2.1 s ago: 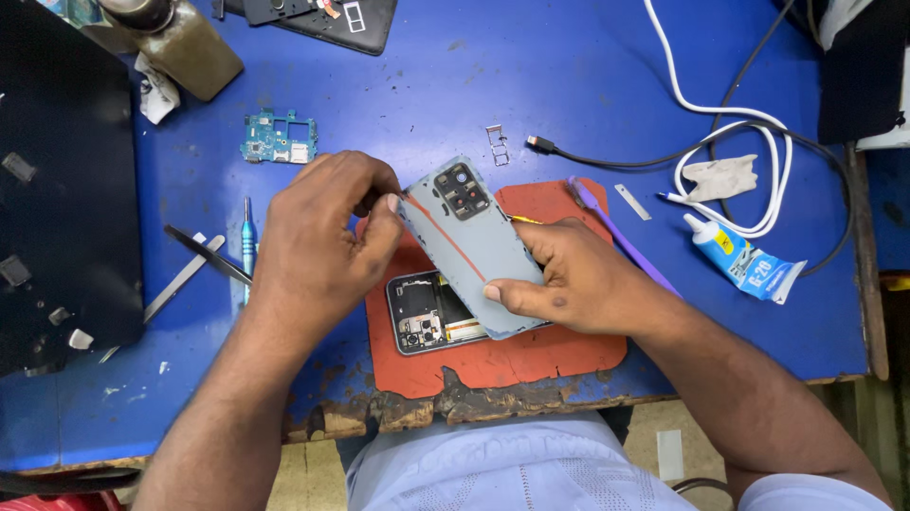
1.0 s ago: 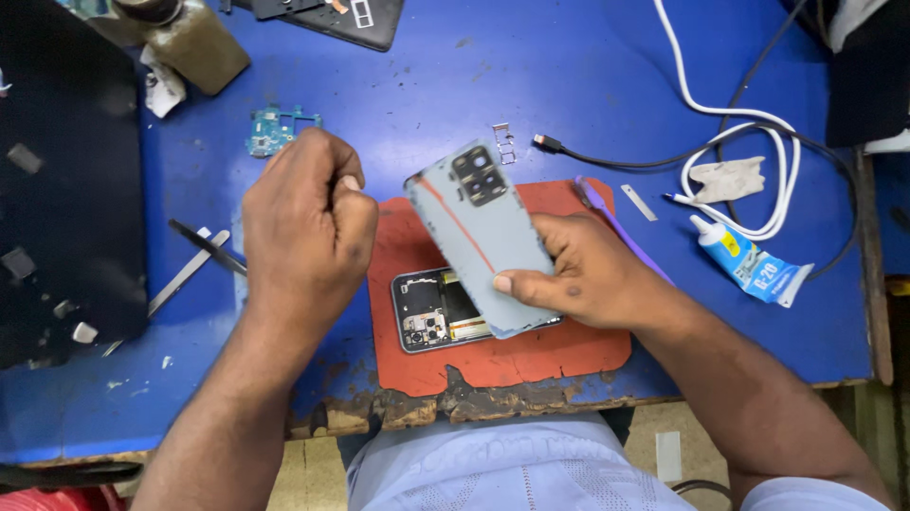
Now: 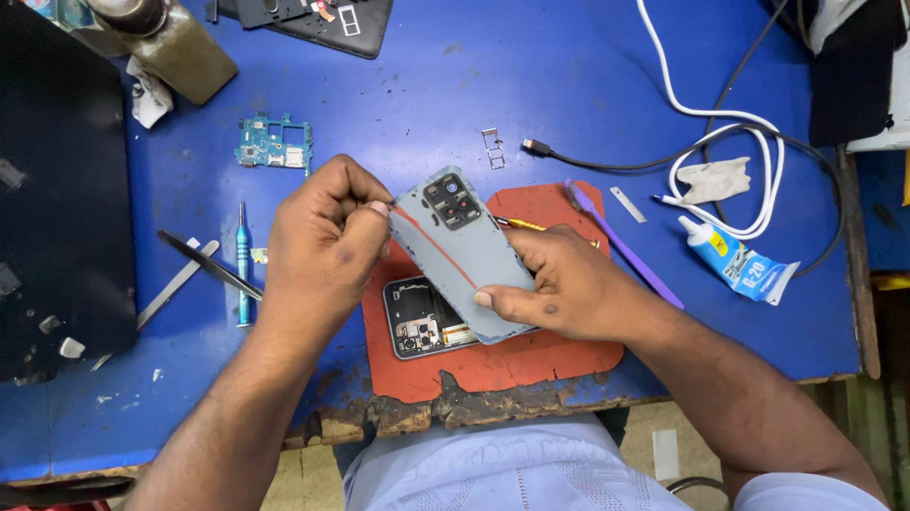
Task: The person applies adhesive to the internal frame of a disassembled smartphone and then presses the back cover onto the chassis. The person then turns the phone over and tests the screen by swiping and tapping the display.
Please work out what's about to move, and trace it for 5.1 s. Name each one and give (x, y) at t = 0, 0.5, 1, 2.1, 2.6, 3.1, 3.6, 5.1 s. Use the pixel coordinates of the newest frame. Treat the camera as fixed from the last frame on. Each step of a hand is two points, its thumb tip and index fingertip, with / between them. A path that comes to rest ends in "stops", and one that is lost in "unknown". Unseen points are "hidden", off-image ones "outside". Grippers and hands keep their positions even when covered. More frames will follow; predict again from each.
light blue phone back cover: (464, 255) (455, 258) (459, 256) (471, 245) (514, 181) (505, 165) stops
blue and white glue tube: (739, 263) (739, 263) (739, 263) (739, 263) (739, 263) (739, 263) (707, 253) (551, 335)
small white glue cap: (687, 223) (687, 223) (687, 223) (687, 223) (687, 223) (687, 223) (665, 210) (485, 348)
purple toothbrush: (623, 246) (623, 246) (623, 246) (623, 246) (644, 283) (621, 187) stops
left hand: (375, 204)/(380, 217) (357, 214)/(376, 218) (367, 207)/(373, 213) (376, 192)/(382, 204) (340, 193)/(365, 168) (379, 214)/(398, 185) (485, 328)/(482, 263) (497, 363)/(482, 338)
right hand: (484, 299)/(468, 265) (479, 301)/(468, 269) (479, 301)/(468, 266) (490, 290)/(473, 262) (533, 203)/(537, 152) (720, 123)/(717, 108) (689, 270)/(710, 218) (557, 325)/(551, 309)

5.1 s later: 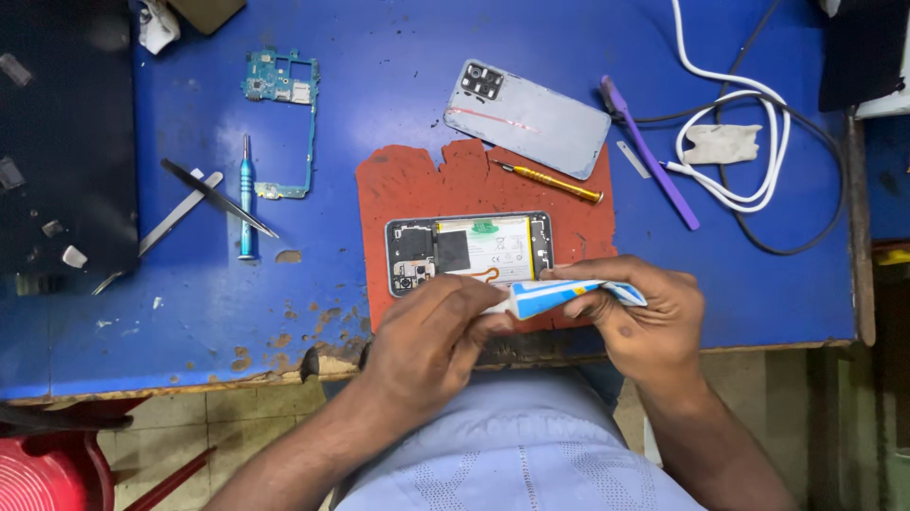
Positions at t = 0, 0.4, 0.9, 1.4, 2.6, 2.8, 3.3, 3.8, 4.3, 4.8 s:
blue and white glue tube: (569, 295) (598, 245) (543, 247) (541, 245) (611, 212) (548, 219) (395, 235) (391, 233) (389, 221) (426, 215)
small white glue cap: (498, 305) (446, 260) hidden hidden hidden hidden hidden hidden hidden hidden
left hand: (510, 321)/(497, 294) (448, 256)/(438, 254) (484, 251)/(481, 218) (485, 257)/(485, 222) (488, 320)/(486, 294) (499, 323)/(492, 294) (500, 325)/(488, 295) (501, 331)/(495, 295) (505, 332)/(494, 308) (508, 332)/(492, 311)
right hand: (569, 289)/(565, 272) (581, 251)/(587, 227) (556, 258)/(545, 225) (567, 263)/(548, 228) (606, 224)/(624, 202) (541, 223)/(558, 190) (442, 233)/(400, 212) (449, 230)/(399, 211) (450, 216)/(402, 201) (476, 211)/(441, 198)

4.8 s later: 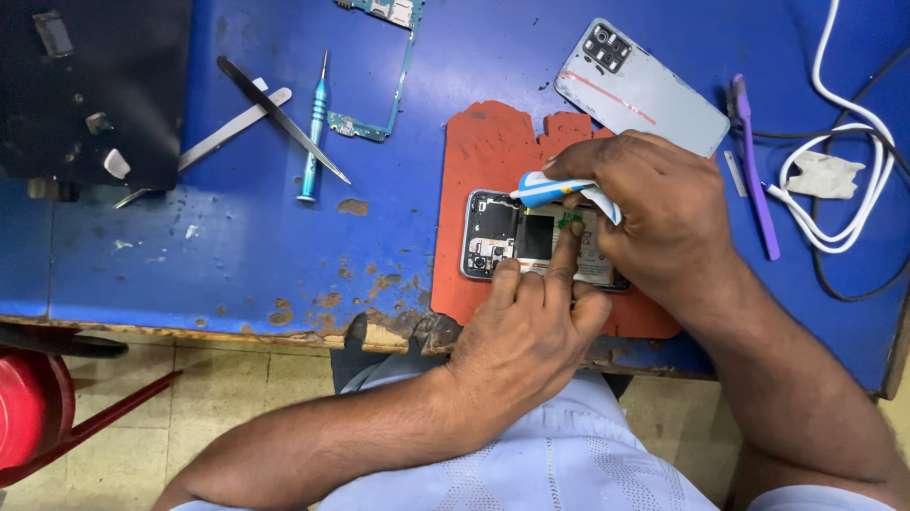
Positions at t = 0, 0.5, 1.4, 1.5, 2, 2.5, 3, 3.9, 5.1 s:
blue and white glue tube: (566, 189) (597, 194) (653, 201) (661, 203) (684, 204) (697, 209) (704, 223) (689, 266) (666, 291)
left hand: (576, 323)/(565, 298) (570, 318)/(568, 294) (565, 313)/(563, 290) (564, 315)/(562, 290) (564, 309)/(559, 287) (561, 308)/(558, 288) (558, 303)/(557, 283) (556, 303)/(556, 277) (550, 303)/(559, 279)
right hand: (587, 191)/(565, 169) (615, 195)/(598, 174) (652, 206)/(656, 187) (660, 205)/(662, 185) (681, 205)/(692, 187) (702, 205)/(705, 190) (711, 215)/(709, 203) (708, 262)/(697, 245) (687, 290)/(669, 267)

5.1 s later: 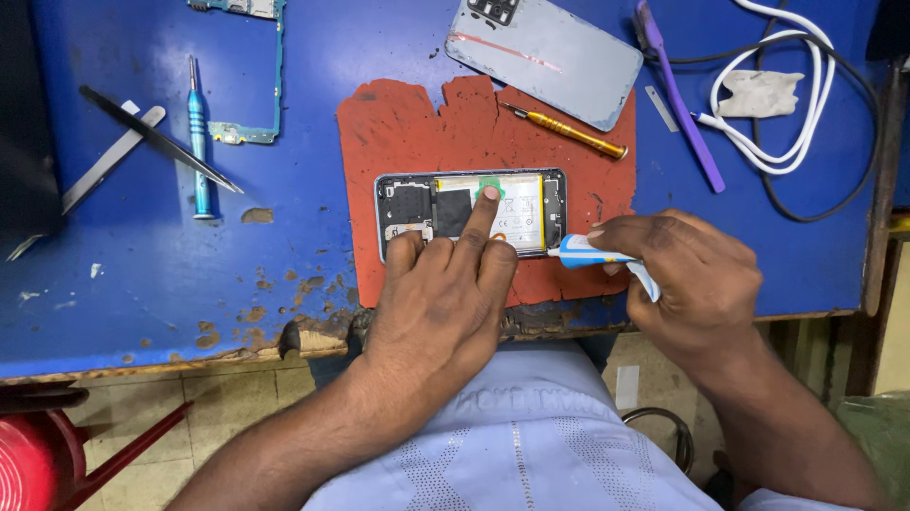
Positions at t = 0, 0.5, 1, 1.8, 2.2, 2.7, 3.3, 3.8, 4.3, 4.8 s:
blue and white glue tube: (606, 257) (576, 260) (538, 264) (477, 268) (448, 270) (432, 261) (436, 237) (434, 210) (433, 188) (461, 183)
small white glue cap: hidden (445, 253) (353, 269) (349, 274) (347, 276) (347, 280) (348, 282) (350, 282) (349, 284) (343, 271)
left hand: (486, 287)/(491, 261) (453, 265)/(442, 208) (362, 264)/(355, 262) (354, 272)/(350, 266) (355, 278)/(351, 273) (356, 281)/(349, 275) (360, 282)/(353, 276) (362, 284)/(351, 277) (362, 285)/(351, 278) (355, 276)/(336, 269)
right hand: (631, 251)/(602, 231) (607, 255)/(572, 235) (570, 253)/(532, 241) (505, 249)/(467, 244) (474, 250)/(435, 248) (453, 236)/(416, 239) (477, 226)/(423, 214) (472, 201)/(420, 188) (467, 175)/(422, 166) (495, 173)/(452, 161)

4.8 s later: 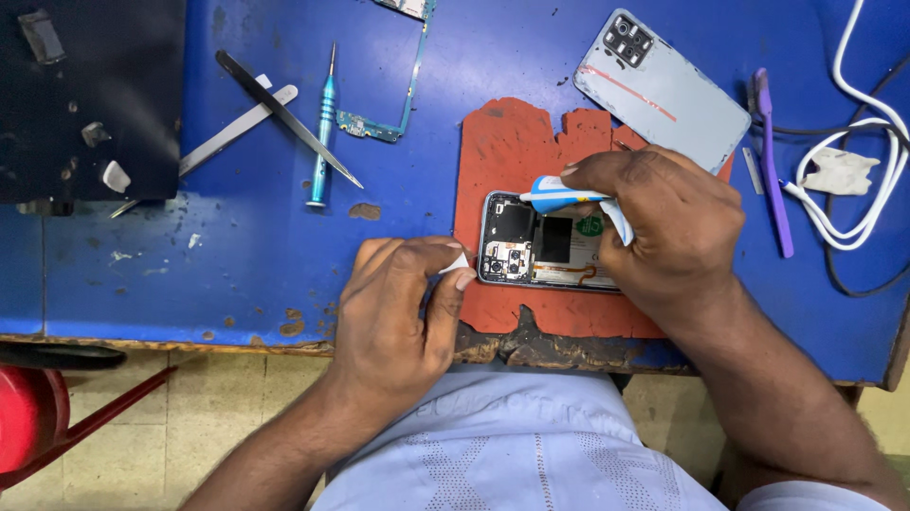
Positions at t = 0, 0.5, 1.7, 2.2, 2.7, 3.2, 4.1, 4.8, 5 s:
light blue phone back cover: (663, 92) (663, 92) (663, 92) (663, 92) (663, 92) (663, 92) (671, 77) (714, 120) (615, 233)
blue and white glue tube: (579, 196) (637, 201) (616, 230) (618, 231) (613, 232) (614, 262) (834, 150) stops
small white glue cap: (455, 264) (446, 261) (548, 241) (547, 242) (542, 237) (541, 257) hidden hidden (789, 119)
left hand: (463, 271)/(451, 261) (452, 267)/(448, 252) (588, 282)/(579, 264) (583, 282)/(578, 263) (587, 275)/(573, 257) (587, 283)/(551, 282) (480, 216)/(484, 197) (486, 212)/(488, 174) (543, 224)/(537, 157)
right hand: (609, 192)/(582, 174) (655, 208)/(654, 183) (660, 258)/(641, 222) (660, 259)/(643, 222) (657, 260)/(640, 227) (615, 295)/(642, 254) (679, 110)/outside (761, 170)/(774, 113) (649, 262)/(652, 211)

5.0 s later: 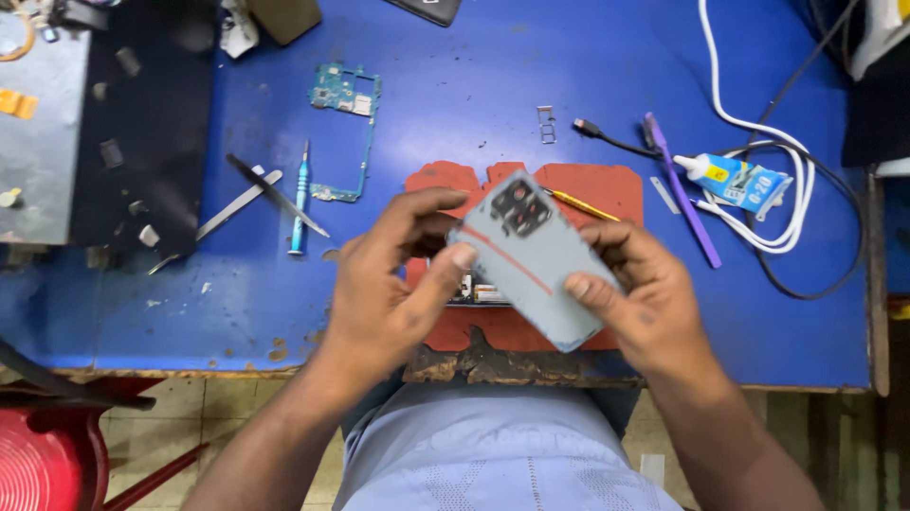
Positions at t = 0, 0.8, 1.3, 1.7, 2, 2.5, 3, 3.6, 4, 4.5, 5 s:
light blue phone back cover: (535, 258) (506, 312) (512, 309) (494, 319) (524, 296) (508, 262) (491, 265) stops
left hand: (463, 250)/(452, 205) (428, 228)/(450, 214) (437, 246)/(449, 241) (491, 280)/(479, 252) (461, 270)/(451, 221) (391, 273)/(382, 242) (422, 300)/(424, 240) (431, 306)/(446, 235) (438, 308)/(443, 233) (445, 309)/(443, 234) (453, 307)/(446, 228)
right hand: (573, 281)/(575, 243) (584, 305)/(503, 296) (591, 303)/(511, 292) (574, 315)/(494, 304) (602, 307)/(520, 285) (535, 315)/(507, 278) (525, 322)/(490, 291) (526, 315)/(485, 293) (530, 314)/(482, 298) (528, 317)/(485, 301) (539, 313)/(534, 292)

